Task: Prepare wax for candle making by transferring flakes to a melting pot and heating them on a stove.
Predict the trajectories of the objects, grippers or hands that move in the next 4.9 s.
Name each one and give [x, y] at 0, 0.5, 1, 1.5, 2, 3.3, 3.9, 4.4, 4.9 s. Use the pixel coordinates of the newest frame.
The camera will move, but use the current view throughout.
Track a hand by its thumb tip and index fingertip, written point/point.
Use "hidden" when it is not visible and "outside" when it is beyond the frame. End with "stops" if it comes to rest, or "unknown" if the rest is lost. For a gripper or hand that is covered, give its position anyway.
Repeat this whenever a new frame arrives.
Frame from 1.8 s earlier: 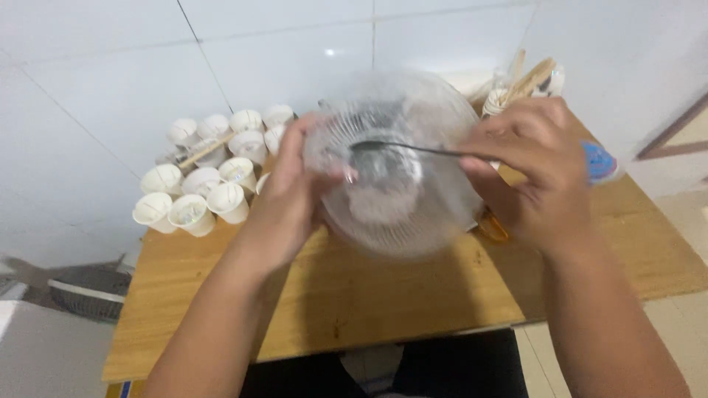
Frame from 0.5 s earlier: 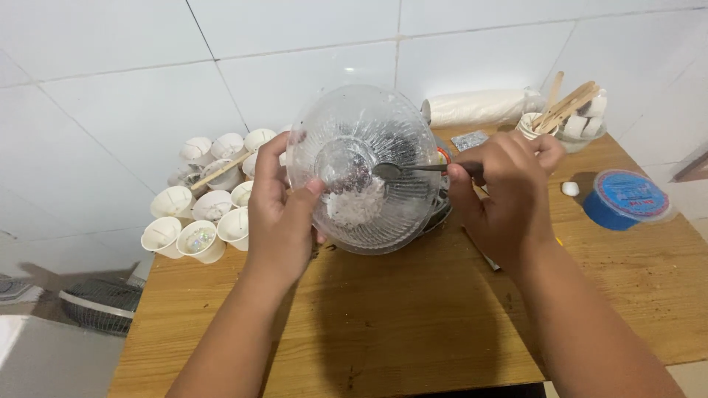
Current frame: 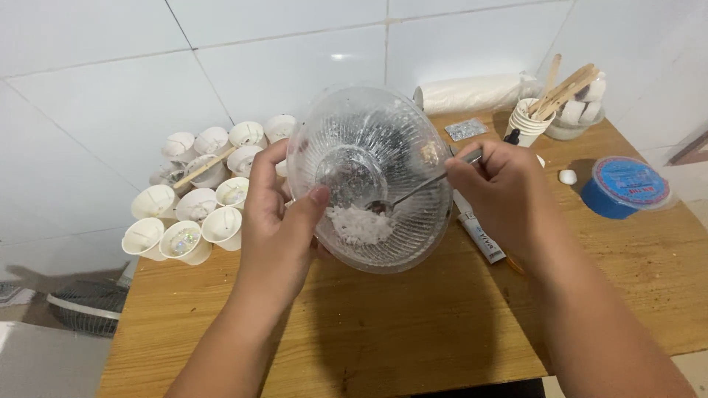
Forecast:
clear ribbed plastic bowl: [370, 179] [387, 186] [413, 225] [423, 304] [423, 294] stops
small metal spoon: [424, 185] [415, 189] [443, 173] [462, 207] [464, 202] [438, 129] [431, 128] [433, 130] [430, 137]
left hand: [312, 190]/[300, 142] [354, 197]/[326, 157] [337, 197]/[357, 178] [367, 263]/[403, 256] [363, 245]/[342, 280] [327, 193]/[305, 165] [326, 190]/[300, 158] [326, 193]/[304, 161] [324, 194]/[307, 167]
right hand: [456, 167]/[453, 180] [443, 165]/[440, 188] [479, 147]/[476, 165] [479, 168]/[484, 194] [482, 163]/[489, 185] [476, 116]/[467, 131] [446, 131]/[443, 134] [443, 135]/[443, 142] [447, 147]/[448, 145]

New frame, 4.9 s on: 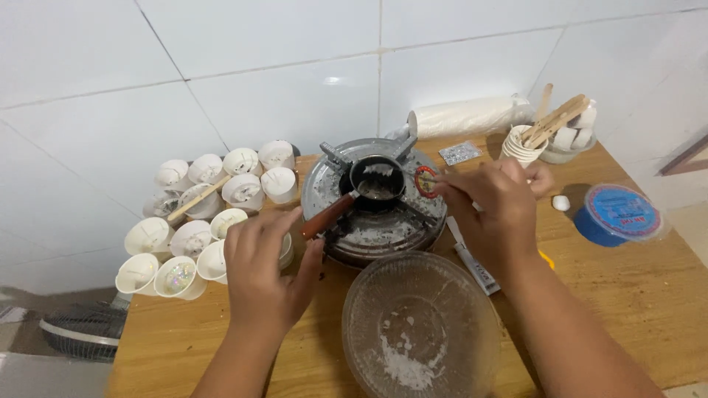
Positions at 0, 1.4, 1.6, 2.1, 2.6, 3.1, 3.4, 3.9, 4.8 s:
small metal spoon: [423, 177] [427, 187] [419, 177] [420, 166] [409, 169] [406, 169] [410, 174] [408, 175] [464, 262]
left hand: [317, 241]/[300, 213] [335, 216]/[327, 199] [331, 220]/[325, 206] [333, 229]/[327, 205] [326, 226]/[323, 202] [322, 227]/[323, 207] [319, 225]/[321, 206] [319, 226]/[321, 206] [302, 279]/[283, 331]
right hand: [439, 187]/[440, 184] [444, 190]/[431, 182] [427, 180]/[424, 174] [437, 156]/[425, 151] [427, 164]/[417, 161] [429, 165]/[412, 170] [432, 165]/[419, 160] [427, 174]/[419, 176] [531, 242]/[520, 244]

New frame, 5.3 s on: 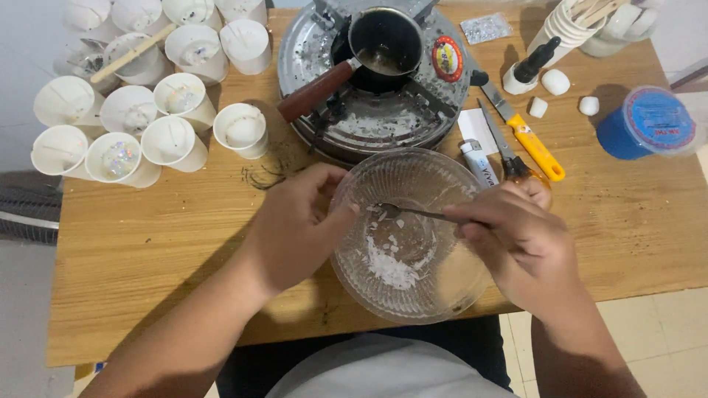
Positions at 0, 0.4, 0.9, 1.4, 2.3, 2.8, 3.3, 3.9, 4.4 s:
small metal spoon: [437, 216] [442, 245] [467, 218] [427, 225] [491, 215] [475, 216] [450, 224] [472, 214] [505, 175]
left hand: [354, 207]/[363, 192] [355, 223]/[381, 172] [358, 216]/[383, 159] [358, 206]/[381, 153] [366, 212]/[377, 166] [355, 218]/[367, 167] [362, 209]/[363, 175] [351, 210]/[369, 191] [359, 211]/[342, 174]
right hand: [462, 225]/[447, 215] [481, 244]/[456, 256] [534, 230]/[500, 232] [466, 255]/[434, 245] [521, 204]/[507, 226] [499, 190]/[483, 208] [464, 195]/[446, 222] [499, 182]/[482, 197] [552, 123]/[526, 154]

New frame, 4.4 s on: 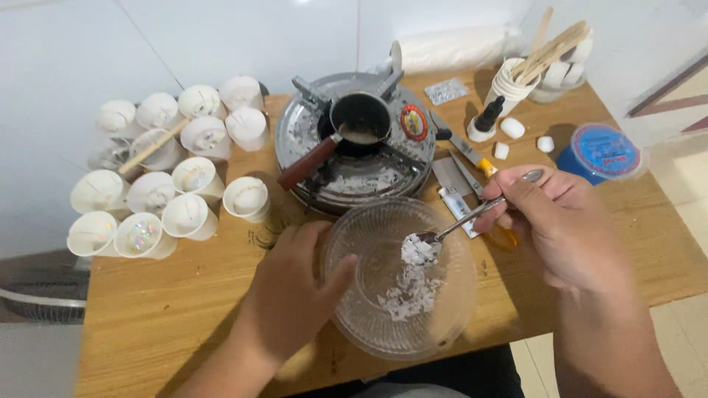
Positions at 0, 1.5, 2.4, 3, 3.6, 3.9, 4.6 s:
clear ribbed plastic bowl: [399, 277] [399, 277] [399, 277] [399, 277] [408, 262] [402, 268] [396, 265]
small metal spoon: [473, 214] [409, 109] [431, 100] [474, 199] [477, 233] [448, 233] [465, 253]
left hand: [353, 259]/[335, 229] [305, 216]/[281, 173] [309, 230]/[305, 219] [343, 249]/[331, 249] [355, 254]/[372, 214] [362, 264]/[372, 220] [351, 252]/[362, 220]
right hand: [501, 170]/[488, 195] [418, 114]/[407, 119] [469, 79]/[457, 87] [519, 164]/[501, 182] [532, 214]/[508, 226] [484, 252]/[463, 258] [483, 251]/[468, 258]

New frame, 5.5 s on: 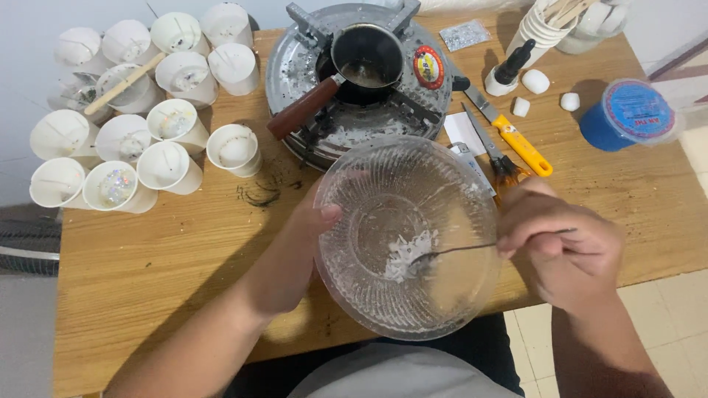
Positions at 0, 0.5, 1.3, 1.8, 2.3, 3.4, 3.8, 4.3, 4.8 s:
clear ribbed plastic bowl: [406, 237] [408, 241] [408, 252] [403, 251] [402, 243] [408, 247] [408, 247] [408, 247] [421, 242]
small metal spoon: [489, 245] [486, 216] [454, 207] [444, 220] [445, 220] [452, 14] [442, 3] [444, 12] [523, 103]
left hand: [336, 207]/[377, 177] [348, 219]/[380, 180] [359, 234]/[377, 196] [357, 227]/[372, 198] [348, 213]/[362, 193] [345, 210]/[344, 201] [348, 213]/[343, 199] [354, 221]/[359, 202] [355, 243]/[380, 194]
right hand: [542, 247]/[506, 250] [527, 221]/[495, 223] [471, 169]/[467, 216] [454, 182]/[445, 213] [453, 182]/[442, 210] outside/[470, 10] [495, 17]/[451, 23] [482, 8]/[454, 19] [589, 60]/[566, 92]

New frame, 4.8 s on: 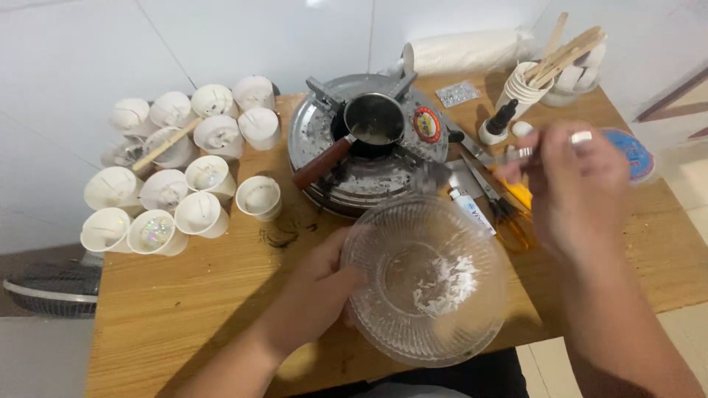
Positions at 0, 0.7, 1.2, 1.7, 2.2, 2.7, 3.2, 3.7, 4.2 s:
clear ribbed plastic bowl: [424, 280] [392, 236] [389, 236] [394, 241] [398, 249] [402, 250] [401, 256] stops
small metal spoon: [503, 158] [466, 267] [462, 224] [459, 232] [427, 266] [436, 241] [421, 260] [426, 268] [435, 267]
left hand: [364, 281]/[386, 236] [340, 261]/[345, 199] [334, 266]/[334, 197] [334, 275]/[337, 195] [325, 274]/[346, 202] [332, 274]/[348, 206] [339, 273]/[351, 205] [333, 273]/[350, 199] [332, 275]/[349, 202]
right hand: [551, 125]/[538, 149] [508, 300]/[484, 279] [516, 253]/[485, 245] [490, 262]/[471, 252] [474, 280]/[443, 276] [475, 254]/[444, 251] [466, 273]/[428, 264] [475, 273]/[436, 272] [490, 269]/[447, 271]

